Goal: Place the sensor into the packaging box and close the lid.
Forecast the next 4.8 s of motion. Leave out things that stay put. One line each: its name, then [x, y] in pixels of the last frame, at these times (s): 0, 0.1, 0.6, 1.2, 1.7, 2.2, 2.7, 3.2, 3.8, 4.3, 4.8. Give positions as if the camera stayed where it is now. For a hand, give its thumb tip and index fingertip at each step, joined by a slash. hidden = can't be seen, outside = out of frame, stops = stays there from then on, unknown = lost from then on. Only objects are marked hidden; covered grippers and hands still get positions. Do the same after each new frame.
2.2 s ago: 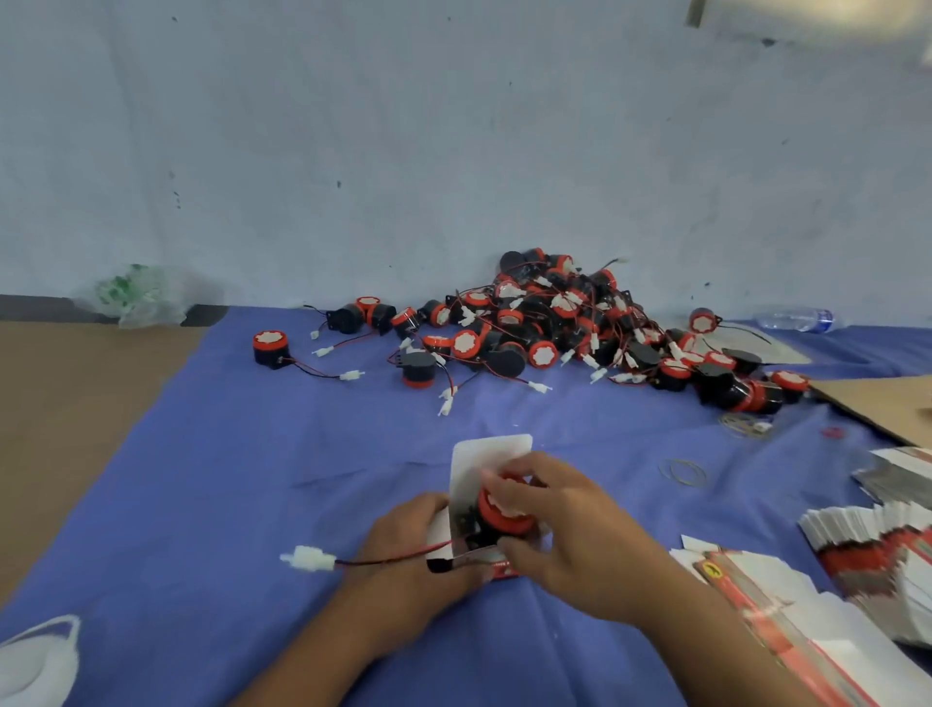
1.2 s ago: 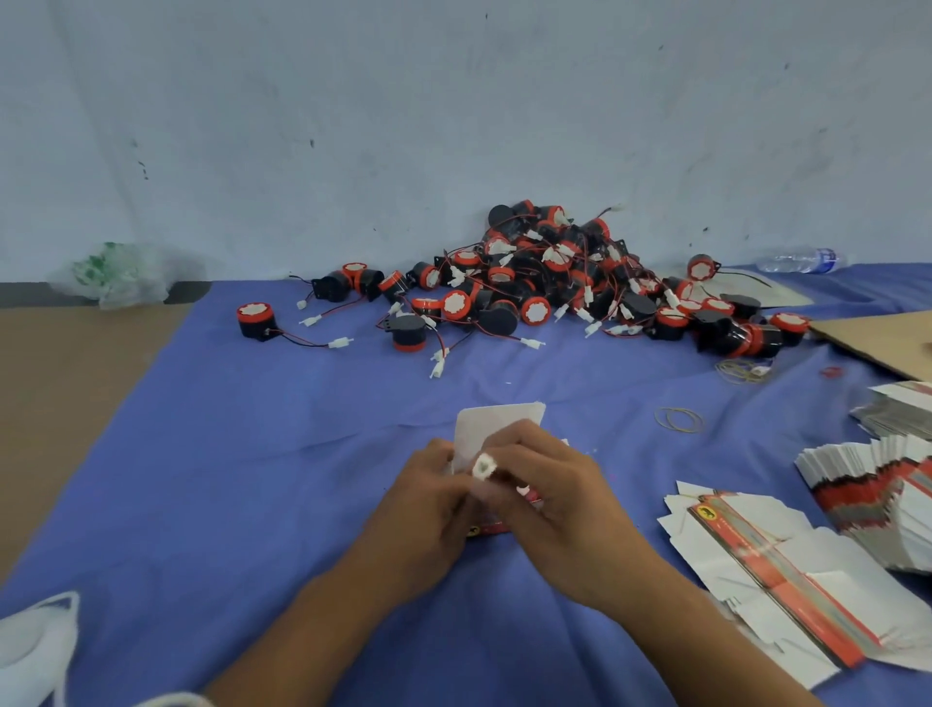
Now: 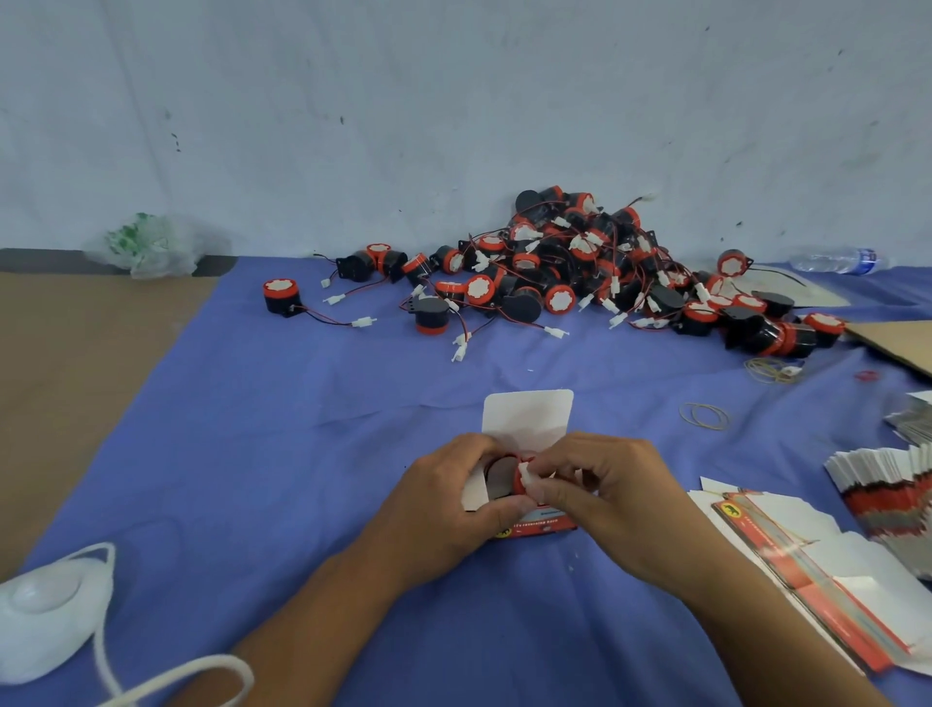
red and white packaging box: [527, 506] [527, 507] [526, 510] [526, 504] [530, 506] [533, 507] [536, 499] [515, 489] [516, 497] [520, 489] [513, 490]
red and black wired sensor: [524, 478] [525, 480] [538, 479] [552, 478] [555, 474] [550, 478] [554, 472] [542, 480] [528, 490] hidden hidden
left hand: [534, 497]/[520, 448] [537, 505]/[519, 441] [531, 510]/[516, 466] [530, 489]/[521, 471] [527, 495]/[542, 451] [534, 499]/[520, 489] [541, 505]/[514, 434] [506, 473]/[501, 468] [487, 454]/[474, 423] [503, 475]/[510, 437] [500, 475]/[508, 445]
right hand: [530, 481]/[525, 478] [527, 487]/[520, 493] [497, 489]/[509, 498] [522, 470]/[514, 469] [529, 470]/[512, 450] [518, 476]/[538, 447] [520, 470]/[596, 387] [534, 453]/[524, 455] [556, 436]/[521, 444] [531, 481]/[517, 448] [533, 479]/[514, 448]

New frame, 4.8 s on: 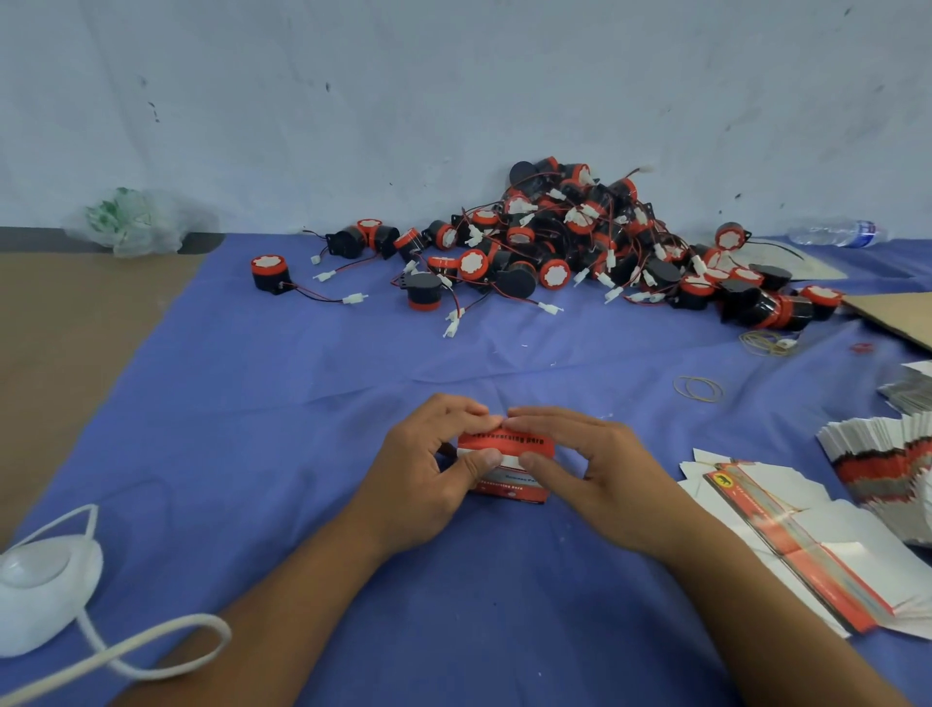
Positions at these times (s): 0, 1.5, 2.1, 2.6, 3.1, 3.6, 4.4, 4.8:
red and white packaging box: [505, 462] [495, 450] [501, 450] [493, 467] [495, 456] [509, 449] [530, 462] [528, 464]
left hand: [492, 448]/[500, 418] [478, 456]/[495, 426] [477, 462]/[488, 431] [503, 484]/[493, 420] [499, 473]/[484, 400] [534, 501]/[505, 392] [531, 514]/[520, 401] [528, 515]/[520, 400]
right hand: [525, 452]/[506, 421] [494, 446]/[503, 449] [492, 448]/[502, 444] [502, 455]/[489, 466] [502, 432]/[498, 438] [517, 396]/[500, 384] [532, 408]/[528, 410] [526, 410]/[527, 413]

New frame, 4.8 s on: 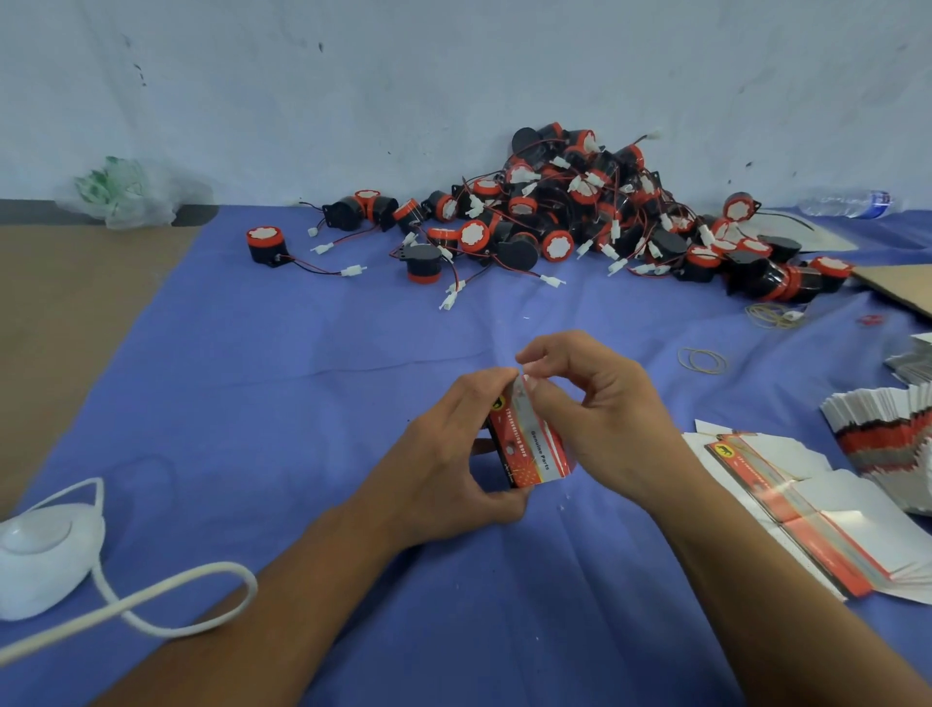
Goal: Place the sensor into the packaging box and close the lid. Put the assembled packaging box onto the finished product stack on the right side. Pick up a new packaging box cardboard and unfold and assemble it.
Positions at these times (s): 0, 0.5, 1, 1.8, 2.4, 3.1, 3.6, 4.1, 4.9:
red and white packaging box: hidden hidden hidden outside outside [812, 309] [486, 378] [478, 381] [476, 416]
left hand: [528, 484]/[521, 369] [510, 455]/[526, 379] [503, 415]/[531, 386] unknown
right hand: [527, 379]/[528, 381] [549, 391]/[543, 361] [522, 396]/[514, 389] unknown

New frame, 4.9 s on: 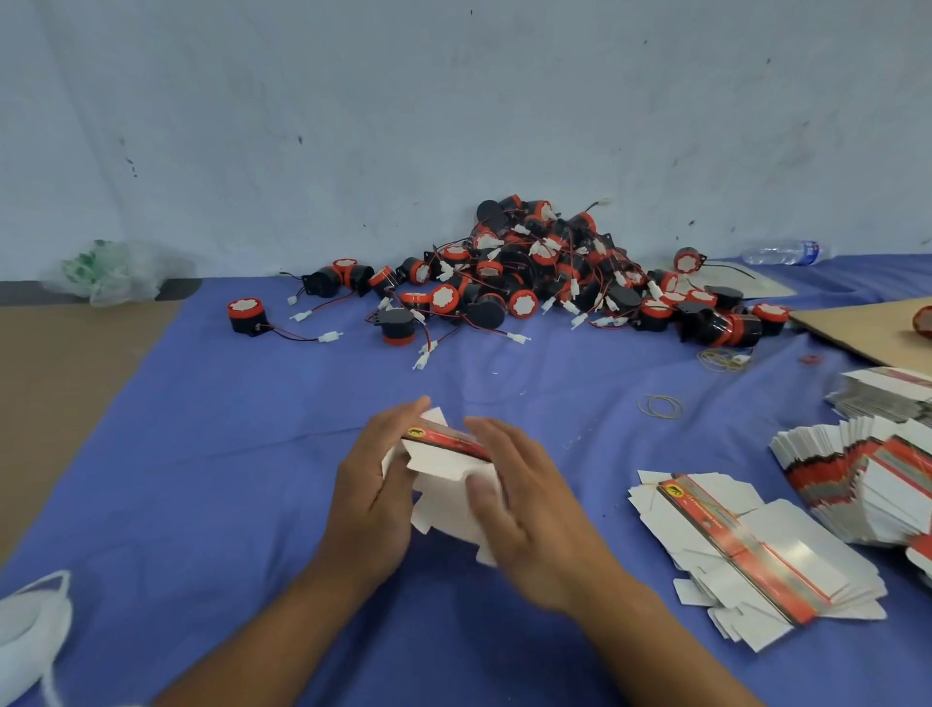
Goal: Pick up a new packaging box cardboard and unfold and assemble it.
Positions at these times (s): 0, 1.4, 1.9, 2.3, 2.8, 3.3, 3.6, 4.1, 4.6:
red and white packaging box: [449, 474] [481, 467] [469, 478] [466, 485] [481, 475] [476, 465] stops
left hand: [411, 448]/[432, 402] [471, 454]/[489, 421] [450, 440]/[468, 416] [432, 421]/[431, 439] [508, 500]/[492, 418] [524, 512]/[444, 392] [515, 513]/[464, 412] [515, 516]/[458, 421] [514, 508]/[455, 417]
right hand: [468, 474]/[458, 420] [493, 456]/[479, 436] [520, 406]/[473, 433] [476, 428]/[470, 458] [480, 458]/[483, 418] [469, 458]/[471, 431] [465, 462]/[470, 420] [452, 476]/[466, 453] [470, 442]/[470, 393]

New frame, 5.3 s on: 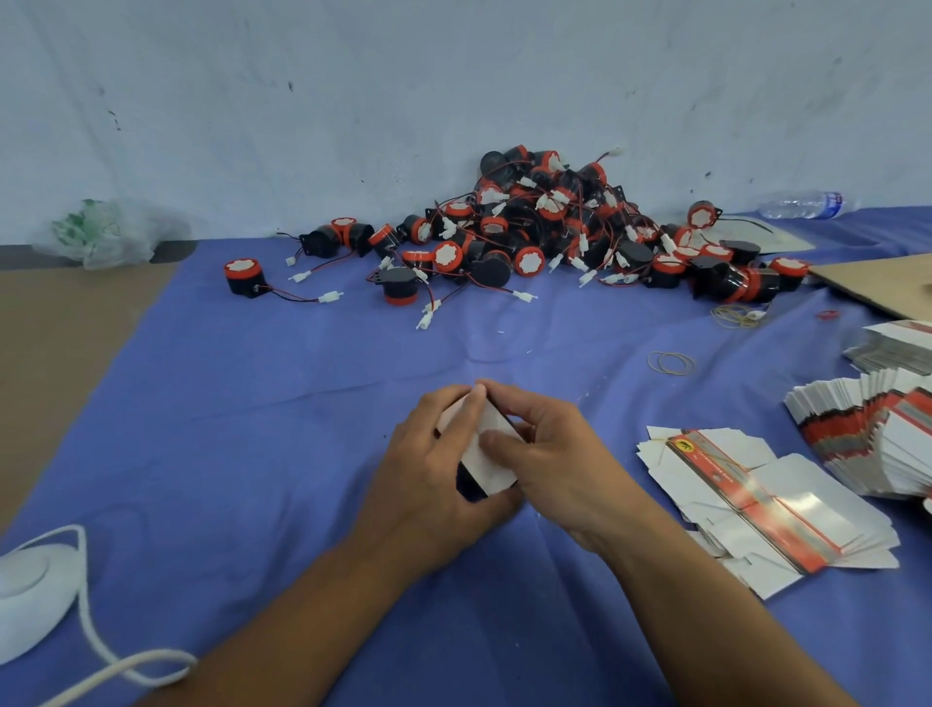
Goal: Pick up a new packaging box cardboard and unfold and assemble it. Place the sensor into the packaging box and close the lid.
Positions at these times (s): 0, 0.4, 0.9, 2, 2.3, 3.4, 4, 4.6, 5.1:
red and white packaging box: [481, 445] [470, 419] [484, 418] [391, 384] [414, 394] [482, 451] [490, 454] stops
red and black wired sensor: [399, 286] [399, 286] [399, 286] [395, 286] [417, 283] [460, 433] [465, 440] stops
left hand: [529, 478]/[477, 379] [462, 411]/[466, 364] [472, 451]/[441, 413] [402, 422]/[374, 388] [416, 427]/[392, 387] [455, 463]/[479, 433] [490, 456]/[480, 432] stops
right hand: [486, 436]/[454, 391] [484, 476]/[431, 374] [476, 455]/[505, 406] [395, 303]/[384, 268] [407, 298]/[436, 265] [489, 412]/[461, 406] [503, 395]/[507, 384] [538, 423]/[493, 431] [504, 415]/[490, 418]

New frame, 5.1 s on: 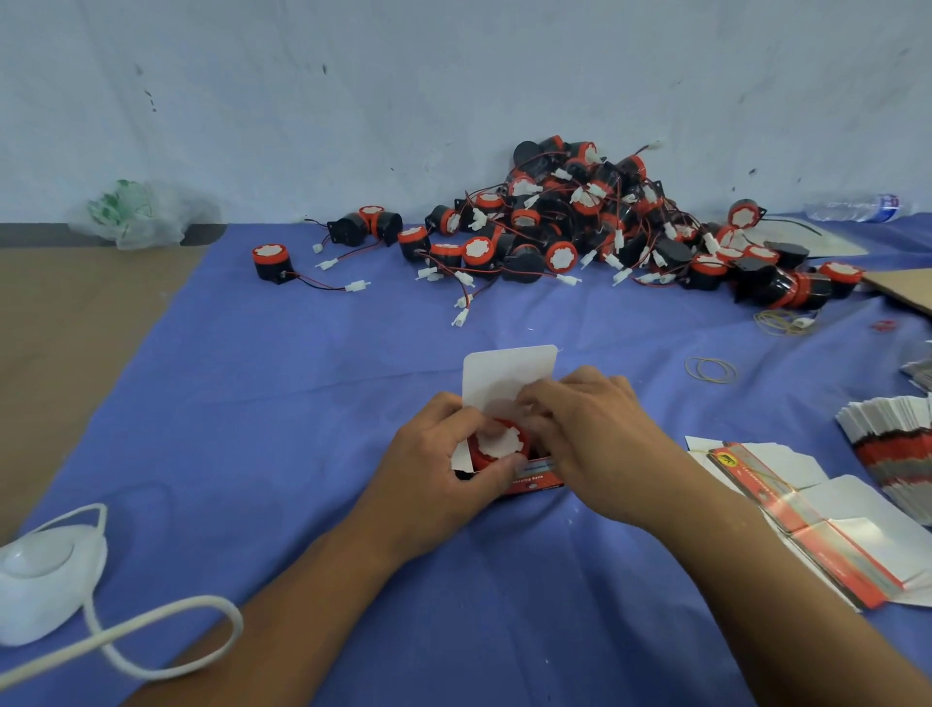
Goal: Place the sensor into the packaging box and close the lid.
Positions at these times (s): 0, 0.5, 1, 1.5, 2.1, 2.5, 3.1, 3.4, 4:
red and white packaging box: [517, 462] [518, 459] [509, 436] [505, 432] [512, 436] [519, 437] [513, 436] stops
red and black wired sensor: [498, 445] [502, 443] [499, 425] [503, 433] hidden hidden hidden hidden hidden
left hand: [520, 459]/[506, 437] [525, 461]/[502, 430] [502, 444]/[489, 383] [487, 430]/[496, 423] [477, 440]/[507, 393] [486, 433]/[501, 393] [486, 429]/[506, 400] [483, 431]/[499, 405] [487, 447]/[499, 415]
right hand: [538, 417]/[521, 419] [538, 430]/[511, 418] [530, 412]/[547, 407] [526, 412]/[532, 368] [524, 437]/[504, 399] [540, 409]/[521, 390] [528, 427]/[506, 400] [531, 421]/[512, 397] [520, 425]/[511, 405]

